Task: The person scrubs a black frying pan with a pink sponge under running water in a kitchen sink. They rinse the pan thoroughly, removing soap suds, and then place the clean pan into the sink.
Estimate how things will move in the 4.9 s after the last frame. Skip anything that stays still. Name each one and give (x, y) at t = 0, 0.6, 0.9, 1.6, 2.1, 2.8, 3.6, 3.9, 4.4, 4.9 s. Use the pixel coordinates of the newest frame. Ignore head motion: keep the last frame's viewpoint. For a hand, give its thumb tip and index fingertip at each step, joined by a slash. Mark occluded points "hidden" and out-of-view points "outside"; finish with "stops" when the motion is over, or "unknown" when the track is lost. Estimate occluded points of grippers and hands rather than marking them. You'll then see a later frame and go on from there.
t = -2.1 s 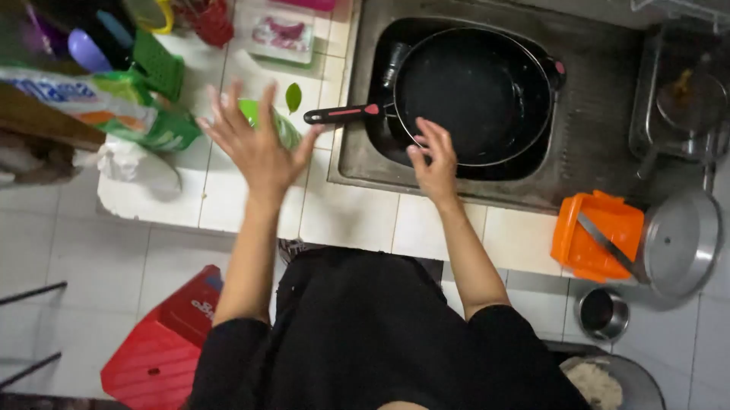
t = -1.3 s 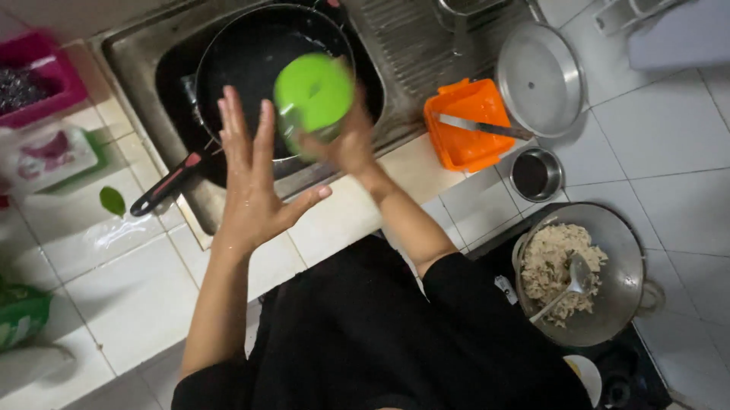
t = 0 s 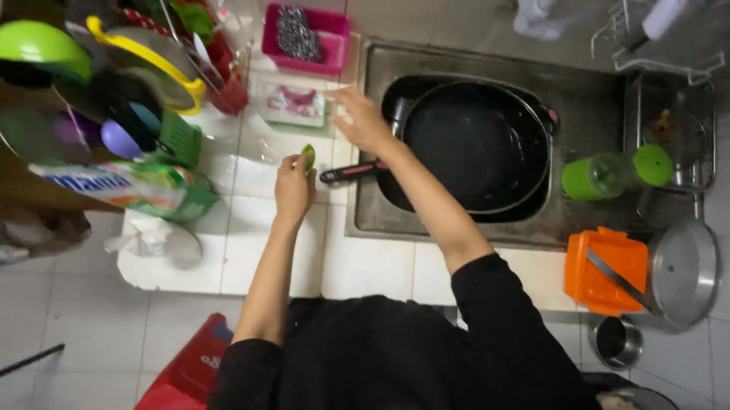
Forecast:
black frying pan: (477, 146) (477, 146) (477, 146) (477, 146) (477, 146) (480, 139) (488, 124) (486, 123) (485, 115) (491, 118)
small green leaf: (308, 156) (281, 112) (292, 48) (250, 120) (233, 126) stops
pink sponge cloth: (297, 99) hidden hidden hidden hidden (430, 145) (467, 140) (470, 148) (519, 203) (503, 184)
left hand: (312, 171)/(309, 154) (281, 115)/(274, 111) (292, 50)/(284, 51) (248, 124)/(241, 121) (295, 144)/(286, 129) (363, 191)/(350, 174) (377, 89)/(379, 119) (392, 79)/(390, 112) (447, 160)/(425, 166) (452, 207)/(424, 199)
right hand: (330, 119)/(323, 94) (292, 124)/(287, 120) (284, 114)/(285, 105) (287, 110)/(289, 114) (280, 117)/(282, 117) (410, 166)/(420, 140) (448, 148)/(454, 153) (440, 157)/(452, 155) (507, 195)/(507, 197) (481, 192)/(479, 194)

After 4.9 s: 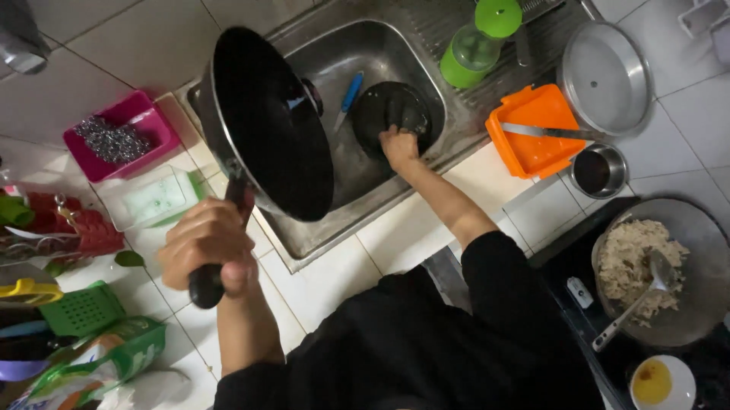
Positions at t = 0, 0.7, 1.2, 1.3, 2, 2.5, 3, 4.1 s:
black frying pan: (269, 125) (286, 172) (301, 195) (300, 195) (306, 186) (312, 183) (316, 198) (316, 198)
pink sponge cloth: (383, 133) (358, 120) (354, 204) (348, 208) (284, 186) (254, 239) (287, 259) (287, 259)
steel wool scourer: (112, 140) (112, 140) (112, 140) (112, 140) (112, 140) (112, 140) (112, 140) (271, 218)
left hand: (247, 272)/(245, 262) (122, 336)/(169, 320) (191, 379)/(210, 369) (220, 370)/(222, 340) (289, 329)/(269, 326) (285, 325)/(267, 320) (268, 330)/(245, 329) (256, 339)/(242, 325)
right hand: (389, 137)/(390, 140) (354, 139)/(351, 115) (350, 238)/(334, 220) (346, 233)/(330, 216) (287, 206)/(273, 185) (252, 251)/(238, 226) (245, 217)/(239, 212) (288, 253)/(274, 218)

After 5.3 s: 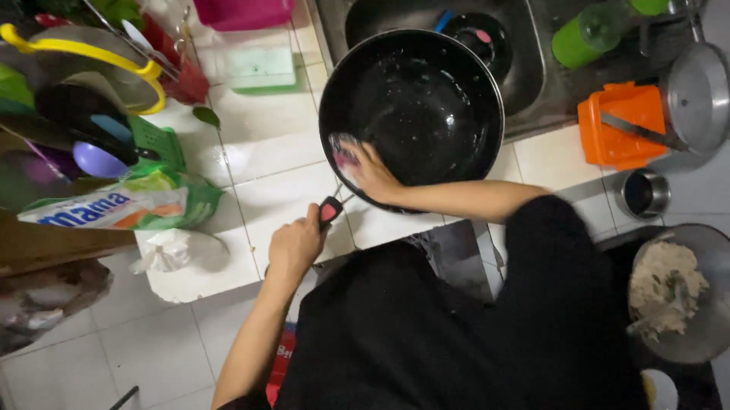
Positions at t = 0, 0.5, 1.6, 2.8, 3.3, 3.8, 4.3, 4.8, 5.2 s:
black frying pan: (411, 120) (417, 125) (422, 145) (409, 140) (411, 139) (416, 141) (438, 148) (460, 145) (480, 137)
pink sponge cloth: (344, 159) (345, 165) (357, 194) (400, 107) (375, 115) (404, 188) (404, 161) (462, 89) (422, 187)
steel wool scourer: (342, 146) (340, 152) (351, 175) (420, 70) (383, 86) (414, 152) (421, 138) (474, 64) (414, 156)
left hand: (325, 231)/(315, 218) (335, 223)/(311, 217) (354, 258)/(356, 239) (348, 247)/(347, 227) (350, 248)/(351, 229) (350, 245)/(351, 225) (352, 240)/(351, 212) (351, 202)/(359, 185) (377, 200)/(380, 182)
right hand: (350, 169)/(344, 146) (345, 172)/(341, 147) (352, 198)/(352, 164) (380, 108)/(418, 56) (369, 111)/(389, 70) (391, 190)/(408, 142) (391, 168)/(409, 120) (453, 92)/(467, 49) (419, 175)/(419, 133)

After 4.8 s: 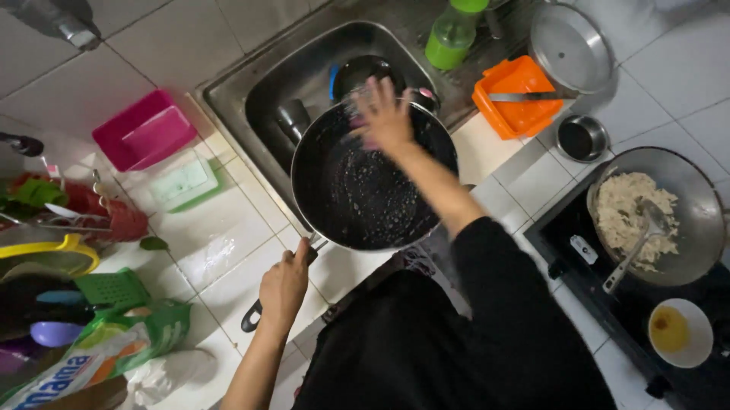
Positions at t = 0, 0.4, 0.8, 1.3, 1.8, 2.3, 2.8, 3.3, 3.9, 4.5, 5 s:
black frying pan: (374, 174) (392, 159) (396, 154) (404, 151) (394, 152) (395, 158) (404, 157) (393, 148) (395, 152) (398, 151) (399, 157)
pink sponge cloth: (363, 125) (366, 220) (394, 109) (403, 172) (391, 225) (410, 201) (353, 182) (433, 159) (428, 168) (378, 202) (340, 173)
steel wool scourer: (360, 102) (347, 197) (392, 99) (390, 133) (376, 215) (407, 177) (355, 160) (434, 134) (412, 146) (374, 144) (335, 141)
left hand: (300, 263)/(302, 245) (326, 250)/(322, 233) (325, 237)/(322, 227) (354, 234)/(329, 222) (339, 230)/(314, 224) (333, 230)/(308, 228) (342, 228)/(315, 221) (339, 222)/(312, 225) (334, 225)/(307, 229) stops
right hand: (359, 129)/(349, 94) (361, 210)/(343, 176) (397, 133)/(381, 97) (388, 164)/(380, 132) (396, 234)/(374, 226) (414, 213)/(399, 185) (352, 166)/(361, 153) (415, 163)/(401, 155) (417, 172)/(406, 153) (376, 189)/(359, 182) (334, 175)/(325, 148)

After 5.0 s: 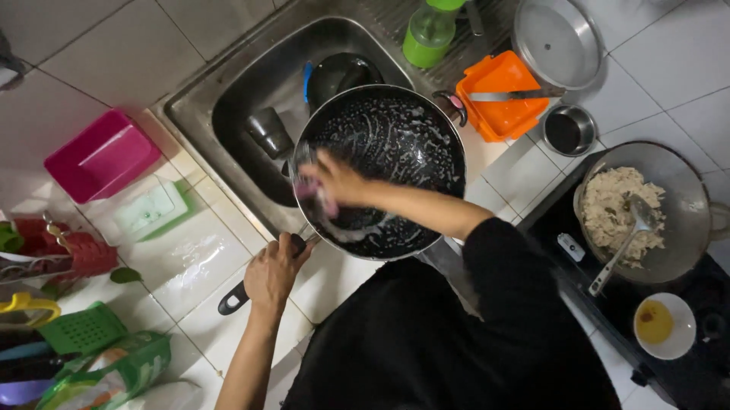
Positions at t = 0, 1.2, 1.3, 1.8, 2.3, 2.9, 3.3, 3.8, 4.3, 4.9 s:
black frying pan: (379, 171) (313, 156) (313, 146) (320, 154) (329, 155) (337, 166) (324, 163) (307, 151) stops
pink sponge cloth: (316, 194) (368, 112) (328, 167) (380, 135) (274, 224) (343, 73) (328, 85) (255, 248) (225, 294) (259, 252)
steel wool scourer: (308, 159) (339, 89) (296, 159) (362, 140) (248, 224) (282, 142) (308, 79) (233, 246) (238, 252) (244, 258)
left hand: (315, 250)/(286, 251) (293, 269)/(275, 271) (295, 265)/(277, 258) (296, 268)/(279, 261) (274, 252)/(267, 255) (277, 270)/(257, 262) (276, 297)/(264, 284) (212, 261)/(247, 254) (196, 274)/(212, 265) (197, 285)/(228, 259)
right hand: (309, 197)/(298, 168) (355, 109)/(357, 62) (327, 190)/(307, 172) (379, 154)/(356, 138) (272, 229)/(238, 233) (342, 77)/(340, 46) (323, 101)/(306, 72) (250, 263)/(231, 248) (217, 322)/(219, 295) (242, 265)/(239, 251)

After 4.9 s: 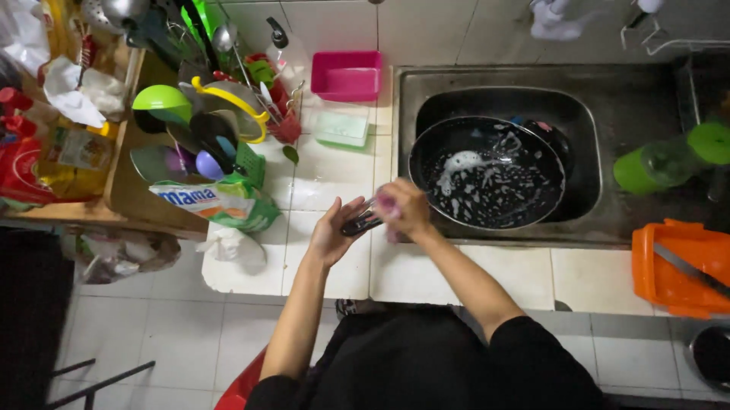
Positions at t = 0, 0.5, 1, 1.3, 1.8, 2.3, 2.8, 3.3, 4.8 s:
black frying pan: (486, 173) (494, 164) (489, 166) (487, 163) (476, 155) (472, 154) (486, 156) (485, 154) (500, 133)
pink sponge cloth: (389, 212) (458, 203) (427, 178) (503, 208) (436, 123) (320, 69) stops
steel wool scourer: (374, 207) (442, 185) (425, 157) (518, 182) (418, 114) (351, 70) stops
white faucet with tap handle: (559, 23) (559, 23) (559, 23) (559, 23) (559, 23) (563, 25) (575, 8) (589, 16) (589, 16)
left hand: (336, 197)/(361, 199) (404, 209)/(401, 213) (421, 217)/(415, 217) (424, 215)/(418, 214) (419, 225)/(415, 219) (417, 222)/(414, 217) (428, 221)/(424, 218) (435, 216)/(430, 213) (493, 136)/(498, 123)
right hand: (375, 209)/(380, 199) (447, 188)/(459, 170) (441, 178)/(431, 145) (504, 197)/(515, 180) (445, 98)/(453, 105) (573, 16)/(591, 9) (581, 17)/(588, 23) (502, 97)/(493, 98) (500, 120)/(513, 97)

